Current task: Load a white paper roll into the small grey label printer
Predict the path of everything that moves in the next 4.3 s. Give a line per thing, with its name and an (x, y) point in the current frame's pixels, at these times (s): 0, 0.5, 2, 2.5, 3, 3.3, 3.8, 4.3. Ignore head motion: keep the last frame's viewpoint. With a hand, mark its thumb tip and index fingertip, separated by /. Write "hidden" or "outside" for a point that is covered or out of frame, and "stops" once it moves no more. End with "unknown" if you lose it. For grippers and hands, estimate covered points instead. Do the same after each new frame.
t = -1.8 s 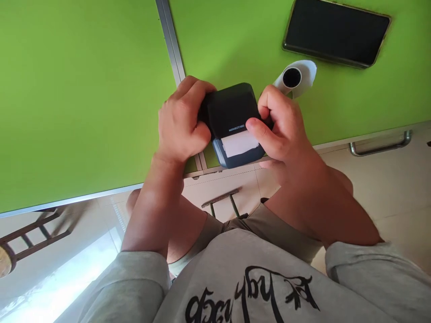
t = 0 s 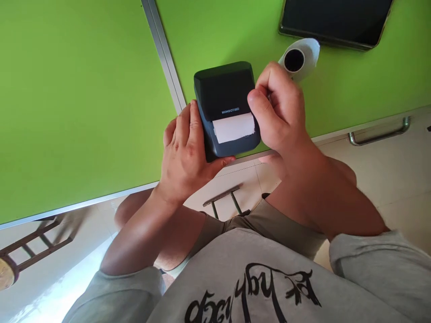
small grey label printer: (227, 109) (227, 108) (230, 105) (224, 101) (224, 101) (223, 100) (223, 96) (222, 100)
white paper roll with narrow core: hidden hidden (227, 104) (227, 104) (230, 106) (230, 104) (235, 97) (391, 56)
left hand: (237, 164)/(206, 99) (241, 160)/(203, 104) (228, 152)/(206, 106) (229, 157)/(207, 103) (226, 156)/(207, 106) (218, 151)/(208, 106) (209, 151)/(206, 108) (210, 151)/(209, 107)
right hand: (249, 92)/(261, 107) (249, 88)/(266, 107) (246, 71)/(247, 79) (228, 79)/(221, 85) (231, 106)/(216, 85) (235, 105)/(221, 89) (236, 104)/(226, 83) (405, 32)/(401, 20)

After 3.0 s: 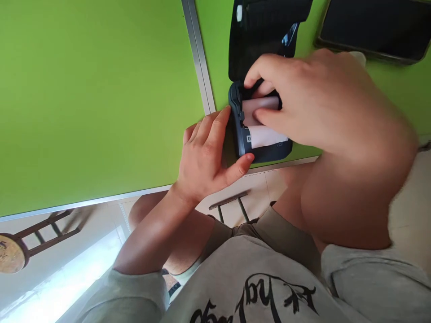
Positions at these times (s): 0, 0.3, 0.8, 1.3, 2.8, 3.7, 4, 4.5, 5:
small grey label printer: (259, 106) (260, 105) (262, 102) (261, 105) (261, 98) (261, 99) (261, 105) (259, 99) (262, 95)
white paper roll with narrow core: (260, 111) (260, 109) (267, 103) outside (381, 52) stops
white paper roll with wide black core: (355, 67) (355, 67) (355, 67) (355, 67) (324, 100) (295, 82) (264, 97) (262, 115) (265, 119)
left hand: (259, 162)/(236, 110) (253, 157)/(238, 110) (246, 156)/(235, 112) (247, 157)/(240, 111) (259, 155)/(231, 112) (261, 157)/(233, 110) (260, 158)/(232, 111) (252, 156)/(249, 122) (249, 154)/(250, 133)
right hand: (259, 112)/(246, 90) (263, 110)/(252, 94) (265, 110)/(258, 88) outside (294, 112)/(331, 83) (281, 104)/(295, 79) (260, 91)/(266, 92) (272, 139)/(271, 141) (292, 106)/(309, 30)

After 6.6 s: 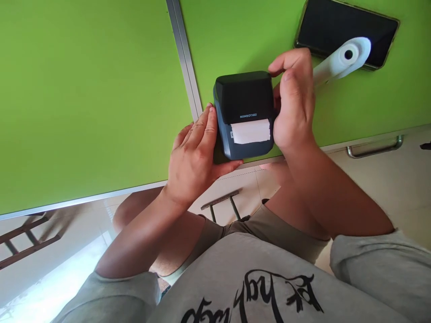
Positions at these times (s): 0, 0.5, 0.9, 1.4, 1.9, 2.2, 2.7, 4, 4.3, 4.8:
small grey label printer: (245, 116) (245, 114) (244, 113) (247, 109) (244, 101) (243, 100) (242, 98) (241, 101) stops
white paper roll with wide black core: hidden hidden hidden (248, 117) (243, 109) (243, 106) (256, 85) (286, 89) stops
left hand: (246, 165)/(222, 106) (243, 168)/(218, 104) (246, 163)/(218, 103) (249, 161)/(220, 105) (248, 162)/(218, 105) (248, 163)/(216, 105) (247, 162)/(218, 106) (246, 164)/(215, 105) stops
right hand: (290, 69)/(266, 78) (292, 70)/(265, 78) (256, 116)/(262, 75) (271, 100)/(279, 72) (244, 96)/(245, 102) (239, 111)/(238, 98) (264, 92)/(254, 72) (313, 92)/(355, 25) (306, 85)/(324, 55) (286, 97)/(292, 65)

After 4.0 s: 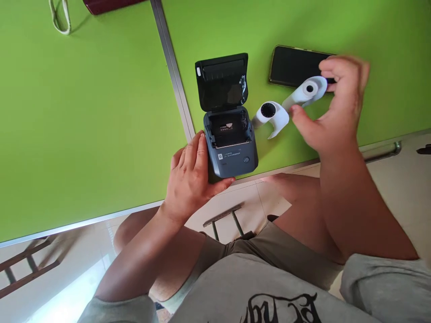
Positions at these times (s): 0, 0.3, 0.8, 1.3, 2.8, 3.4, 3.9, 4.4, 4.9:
small grey label printer: (229, 127) (230, 126) (229, 128) (232, 129) (233, 140) stops
white paper roll with narrow core: (305, 92) (305, 95) (258, 121) (228, 124) hidden hidden hidden hidden hidden
left hand: (238, 182)/(208, 132) (239, 182)/(206, 132) (240, 183)/(207, 133) (240, 179)/(209, 134) (234, 179)/(234, 154) (234, 177)/(226, 142) (236, 179)/(222, 138) (239, 182)/(208, 134) (238, 181)/(208, 133)
right hand: (294, 115)/(314, 67) (288, 108)/(298, 85) (259, 130)/(255, 111) (238, 128)/(231, 125) (262, 98)/(265, 115) (241, 134)/(273, 148) (241, 132)/(273, 146) (251, 120)/(263, 128) (240, 136)/(235, 113)

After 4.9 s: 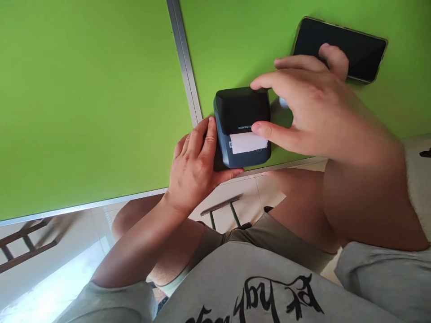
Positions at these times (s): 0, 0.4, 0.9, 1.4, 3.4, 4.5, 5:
small grey label printer: (243, 127) (241, 128) (241, 128) (244, 124) (242, 111) stops
white paper roll with narrow core: hidden hidden hidden (247, 126) hidden (324, 68) (324, 68)
white paper roll with wide black core: (284, 102) (284, 102) (284, 102) (284, 102) (284, 102) (296, 100) (283, 108)
right hand: (253, 122)/(248, 96) (246, 138)/(244, 78) (247, 138)/(245, 81) (261, 108)/(263, 60) unknown

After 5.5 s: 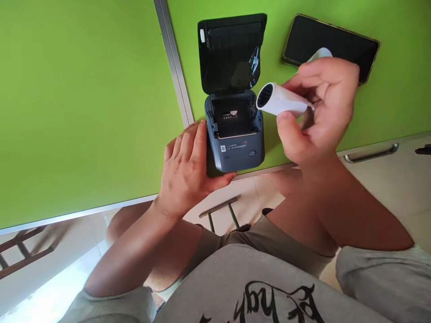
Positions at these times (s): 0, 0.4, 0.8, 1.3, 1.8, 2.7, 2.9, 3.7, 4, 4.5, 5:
small grey label printer: (234, 113) (233, 115) (233, 114) (234, 112) (235, 119) (234, 130) (235, 130) (238, 126) (235, 128) (232, 122) (234, 120)
white paper roll with wide black core: (281, 100) (234, 107) (234, 113) (238, 130) (238, 132) hidden hidden hidden hidden hidden hidden
left hand: (240, 174)/(209, 119) (238, 173)/(209, 121) (238, 176)/(207, 120) (232, 173)/(234, 144) (231, 173)/(234, 146) (237, 178)/(225, 132) (237, 176)/(224, 131) (235, 172)/(202, 104) (230, 177)/(200, 105) (220, 173)/(193, 105) (195, 108)/(220, 84)
right hand: (274, 114)/(287, 76) (234, 113)/(232, 105) (240, 118)/(241, 122) (271, 106)/(261, 118) (290, 82)/(262, 51) (245, 123)/(229, 112) (243, 123)/(231, 108) (256, 106)/(235, 98) (264, 114)/(234, 87) (258, 128)/(238, 104) (244, 109)/(225, 85)

